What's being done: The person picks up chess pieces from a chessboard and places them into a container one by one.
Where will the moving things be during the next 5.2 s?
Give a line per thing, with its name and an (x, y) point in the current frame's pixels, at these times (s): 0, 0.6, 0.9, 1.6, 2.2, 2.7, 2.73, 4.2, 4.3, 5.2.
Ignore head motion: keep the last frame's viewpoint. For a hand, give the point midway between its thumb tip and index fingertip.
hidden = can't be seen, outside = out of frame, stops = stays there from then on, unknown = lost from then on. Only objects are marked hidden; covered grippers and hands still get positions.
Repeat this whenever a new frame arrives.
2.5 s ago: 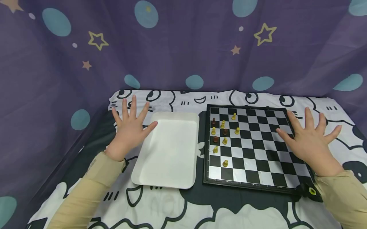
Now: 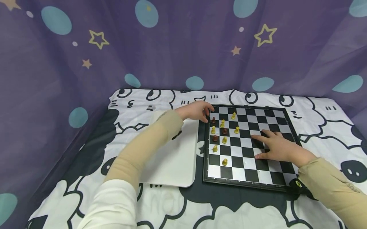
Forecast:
dark brown chess pawn: (213, 121) (213, 121) (213, 121) (214, 121) (215, 117) (211, 115) (211, 115) (189, 121) (189, 122) (190, 128)
left hand: (207, 116) (210, 119) (211, 120) (211, 120) (211, 117) (208, 114) (207, 113) (186, 120) (186, 121) (186, 128)

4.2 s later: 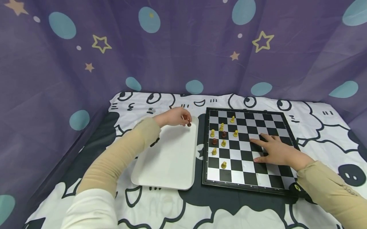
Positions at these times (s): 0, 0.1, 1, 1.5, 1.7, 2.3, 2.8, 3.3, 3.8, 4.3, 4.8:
dark brown chess pawn: (189, 123) (189, 124) (190, 130) stops
left hand: (185, 123) (186, 123) (186, 130) (185, 128) (185, 127) (187, 121) (193, 121) (201, 121) (208, 127) (211, 131) (211, 132)

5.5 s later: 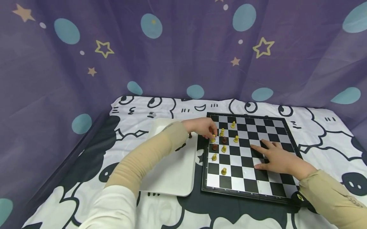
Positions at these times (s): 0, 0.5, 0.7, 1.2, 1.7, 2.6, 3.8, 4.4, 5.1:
yellow chess pawn: (213, 139) (213, 139) (213, 139) (212, 138) (212, 134) (201, 131) (190, 141) stops
left hand: (210, 138) (210, 139) (210, 139) (210, 138) (209, 134) (198, 132) (186, 142) stops

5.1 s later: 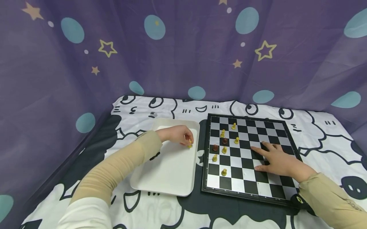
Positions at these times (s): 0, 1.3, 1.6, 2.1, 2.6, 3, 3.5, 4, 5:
left hand: (186, 145) (188, 136) (191, 134) (201, 134) (210, 137) (212, 142) (213, 145) stops

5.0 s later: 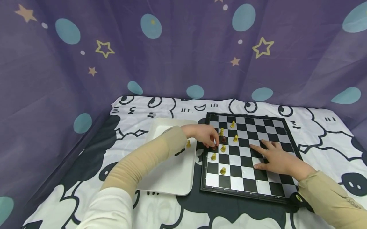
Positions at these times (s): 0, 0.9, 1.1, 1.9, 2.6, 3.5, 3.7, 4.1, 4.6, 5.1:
dark brown chess pawn: (214, 148) (214, 144) (214, 143) (207, 138) (193, 133) (184, 133) stops
left hand: (212, 146) (211, 143) (211, 142) (205, 136) (191, 132) (181, 132) stops

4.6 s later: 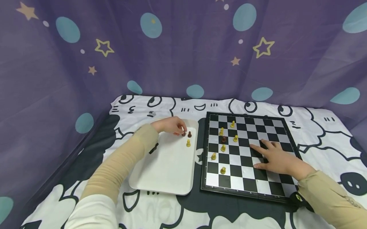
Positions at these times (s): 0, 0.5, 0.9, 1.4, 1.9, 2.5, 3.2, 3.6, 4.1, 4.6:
left hand: (180, 132) (180, 133) (179, 131) (178, 129) (184, 130) (189, 131) (205, 143) (211, 148) (212, 155) (212, 158)

